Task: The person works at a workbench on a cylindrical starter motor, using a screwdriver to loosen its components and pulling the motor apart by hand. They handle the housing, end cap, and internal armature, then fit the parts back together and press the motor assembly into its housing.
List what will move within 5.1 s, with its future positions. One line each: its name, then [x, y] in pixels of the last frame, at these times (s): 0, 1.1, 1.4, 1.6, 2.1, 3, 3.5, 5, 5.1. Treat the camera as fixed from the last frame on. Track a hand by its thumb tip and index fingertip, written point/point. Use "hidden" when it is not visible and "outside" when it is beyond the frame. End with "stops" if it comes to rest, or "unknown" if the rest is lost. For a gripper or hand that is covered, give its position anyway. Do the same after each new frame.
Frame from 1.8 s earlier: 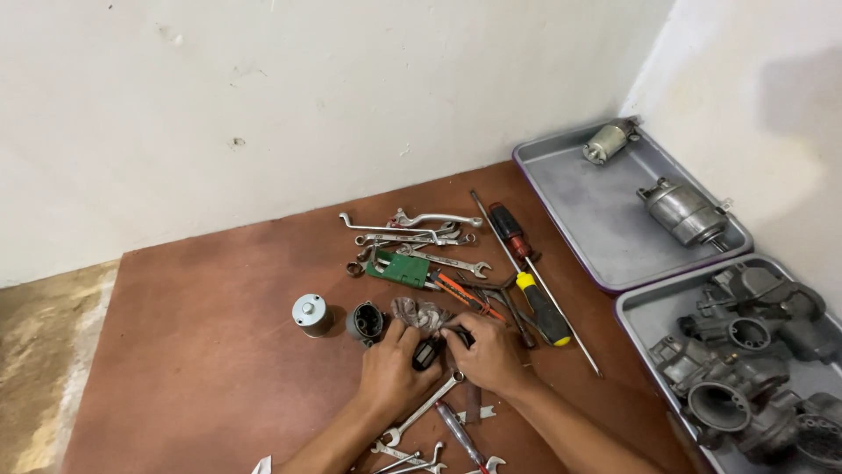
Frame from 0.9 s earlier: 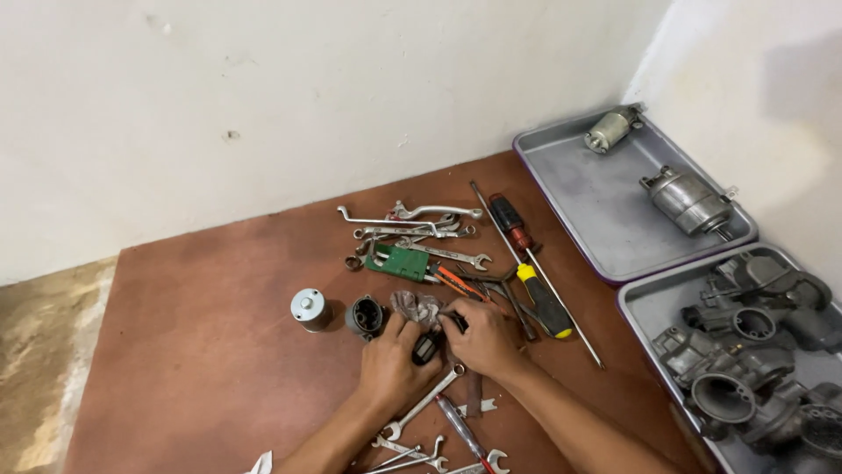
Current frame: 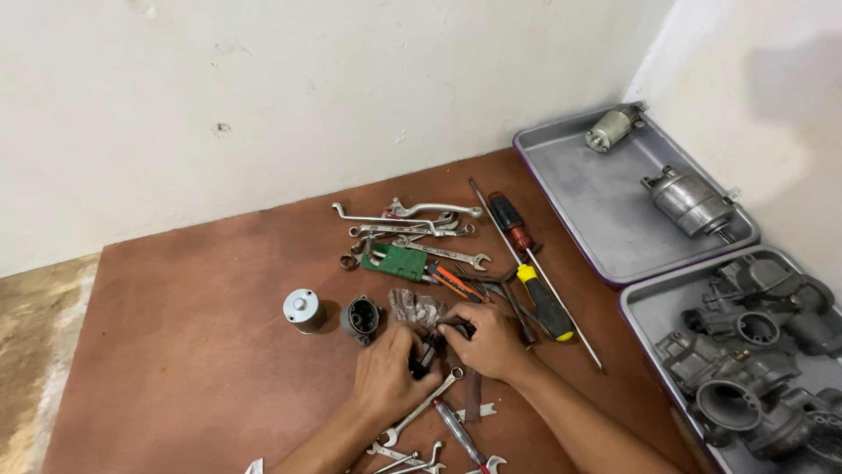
small piece of brown sandpaper: [451, 325] [452, 327] [451, 328] [452, 330] [450, 330] [452, 331] [451, 330] [464, 309] [472, 302]
left hand: [430, 371]/[414, 350] [441, 362]/[420, 333] [435, 361]/[416, 342] [435, 358]/[414, 341] [432, 359]/[416, 340] [433, 358]/[413, 344] [431, 360]/[412, 344] [434, 357]/[421, 334] [435, 353]/[417, 328]
right hand: [446, 330]/[444, 325] [447, 332]/[445, 327] [445, 333]/[446, 328] [445, 335]/[442, 331] [441, 332]/[439, 330] [445, 333]/[445, 330] [443, 334]/[445, 330] [456, 312]/[450, 303] [461, 309]/[455, 299]

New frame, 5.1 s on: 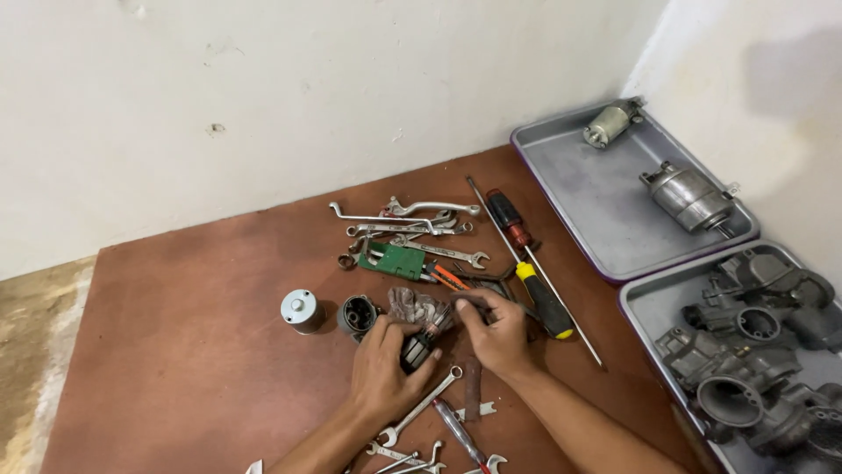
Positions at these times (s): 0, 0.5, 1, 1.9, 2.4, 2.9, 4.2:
motor armature with shaft: [418, 349] [415, 349] [419, 340] [431, 322] [435, 317] [438, 307] [421, 367]
left hand: [433, 353]/[415, 328] [429, 350]/[417, 334] [401, 338]/[415, 341] [373, 332]/[412, 324] [406, 348]/[405, 334] [312, 306]/[319, 310] [282, 286]/[306, 279]
right hand: [460, 309]/[453, 298] [455, 320]/[443, 299] [468, 327]/[442, 300] [468, 290]/[461, 295] [475, 282]/[468, 288] [484, 270]/[476, 277] [424, 353]/[422, 350]

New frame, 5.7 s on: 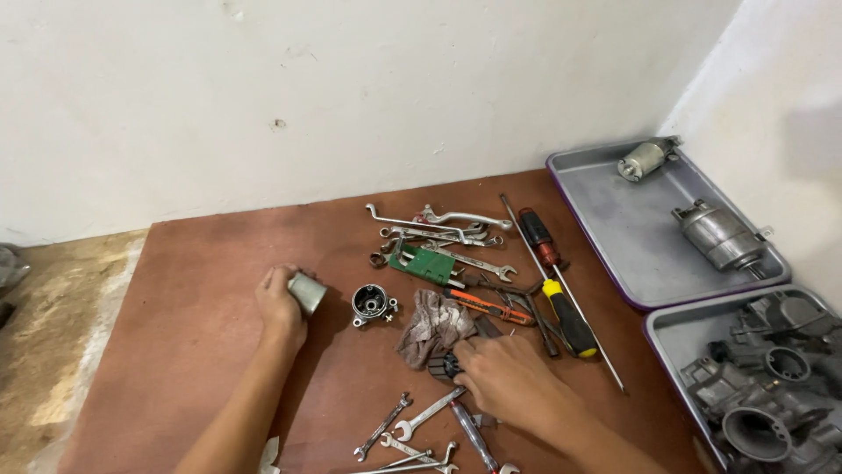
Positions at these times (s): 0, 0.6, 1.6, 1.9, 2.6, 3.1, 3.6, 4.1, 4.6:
motor armature with shaft: [445, 363] [419, 344] [412, 357] [413, 354] [411, 357] [423, 370] [430, 366] [423, 363] [418, 366]
silver cylindrical motor housing: [305, 292] [339, 312] [364, 325] [375, 329] [388, 343] [400, 352] stops
left hand: [288, 270]/[297, 269] [310, 278]/[338, 279] [327, 286]/[361, 290] [344, 294]/[361, 298] [360, 314]/[392, 317] [363, 319]/[383, 316] [366, 310]/[385, 312] [360, 317]/[375, 322] [359, 321]/[385, 323]
right hand: [466, 371]/[472, 357] [433, 362]/[438, 339] [428, 382]/[435, 354] [429, 383]/[435, 351] [431, 375]/[430, 359] [421, 382]/[429, 358] [426, 380]/[431, 349] [426, 378]/[423, 364] [425, 369]/[421, 374]

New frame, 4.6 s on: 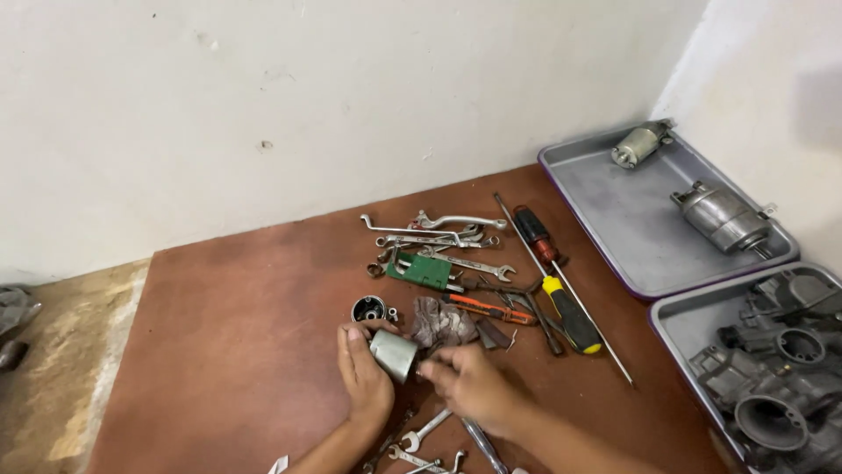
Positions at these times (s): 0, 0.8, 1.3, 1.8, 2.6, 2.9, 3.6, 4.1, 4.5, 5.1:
motor armature with shaft: [418, 370] [413, 358] [412, 356] [413, 371] [413, 369] [412, 361] [383, 336] [270, 349] [301, 372] [359, 357]
silver cylindrical motor housing: [395, 355] [378, 341] [379, 341] [386, 350] [381, 347] [384, 341] [376, 337] [278, 361] [309, 380] [361, 378]
left hand: [355, 330]/[381, 330] [341, 314]/[360, 315] [340, 314]/[357, 319] [337, 321]/[357, 310] [334, 315]/[355, 307] [340, 309]/[362, 304] [363, 312]/[380, 310] [258, 345]/[284, 341] [293, 363]/[323, 360] [302, 362]/[364, 351]
right hand: [425, 373]/[422, 378] [430, 381]/[425, 358] [432, 359]/[446, 390] [425, 382]/[430, 404] [415, 387]/[421, 383] [419, 368]/[427, 390] [397, 351]/[418, 350] [431, 332]/[440, 327] [378, 403]/[370, 353] [367, 395]/[365, 353]

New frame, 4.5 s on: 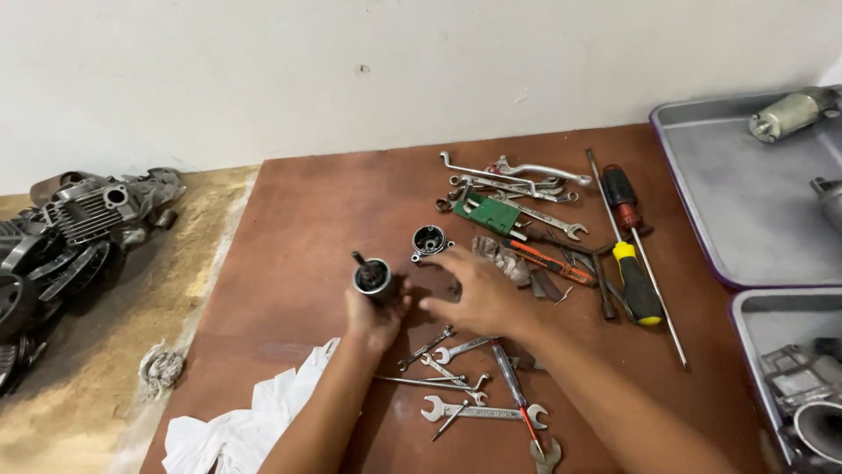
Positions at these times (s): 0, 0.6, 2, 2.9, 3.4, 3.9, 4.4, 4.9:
motor armature with shaft: [370, 274] [419, 269] [411, 255] [390, 256] [391, 255] [386, 247] [387, 251] [417, 274]
silver cylindrical motor housing: [375, 282] [416, 286] [418, 284] [402, 280] [405, 281] [400, 279] [403, 280] [423, 303]
long thin bolt: [445, 379] [445, 379] [445, 379] [440, 362] [434, 301] [427, 301] [427, 297] hidden
left hand: [365, 265]/[389, 268] [372, 261]/[424, 268] [408, 275]/[433, 297] [382, 264]/[419, 280] [386, 265]/[422, 281] [384, 265]/[428, 277] [384, 267]/[426, 280] [430, 314]/[432, 292]
right hand: [426, 304]/[427, 265] [418, 297]/[424, 265] [446, 280]/[444, 278] [458, 371]/[452, 362] [452, 319]/[451, 311] [439, 326]/[440, 321] [434, 318]/[439, 312] [446, 308]/[450, 285]

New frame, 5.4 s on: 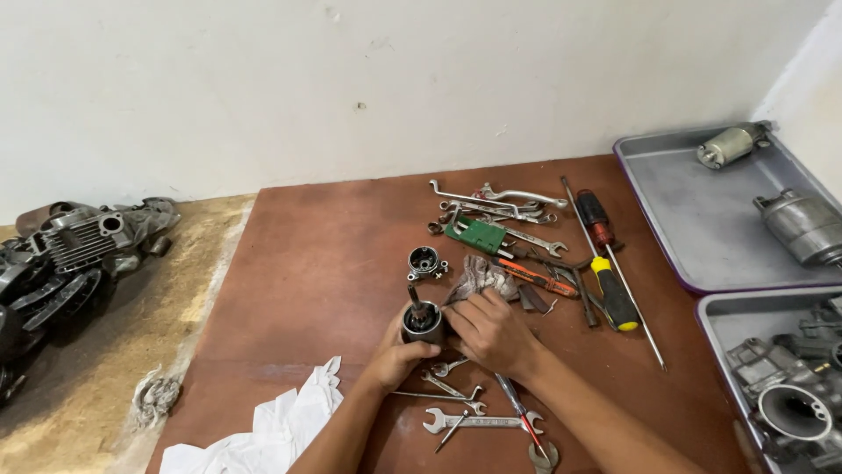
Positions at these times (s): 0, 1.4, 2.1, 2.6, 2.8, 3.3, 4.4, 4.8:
motor armature with shaft: [420, 313] [371, 287] [363, 289] [371, 286] [373, 286] [381, 287] [400, 284] [403, 284]
silver cylindrical motor housing: [422, 327] [397, 306] [390, 307] [398, 304] [400, 304] [406, 309] [413, 311] [415, 313]
long thin bolt: [451, 431] [451, 431] [447, 406] [414, 332] [415, 330] [413, 335] hidden hidden
left hand: [432, 354]/[437, 309] [398, 307]/[408, 299] [381, 297]/[410, 296] [389, 296]/[411, 301] [400, 298]/[416, 298] [413, 306]/[424, 302] [415, 304]/[428, 308] [423, 313]/[430, 310]
right hand: [451, 322]/[445, 308] [467, 371]/[466, 362] [453, 406]/[460, 395] [421, 343]/[430, 340] [423, 341]/[423, 336] [429, 345]/[421, 337] [420, 331]/[424, 310] [420, 331]/[427, 313]

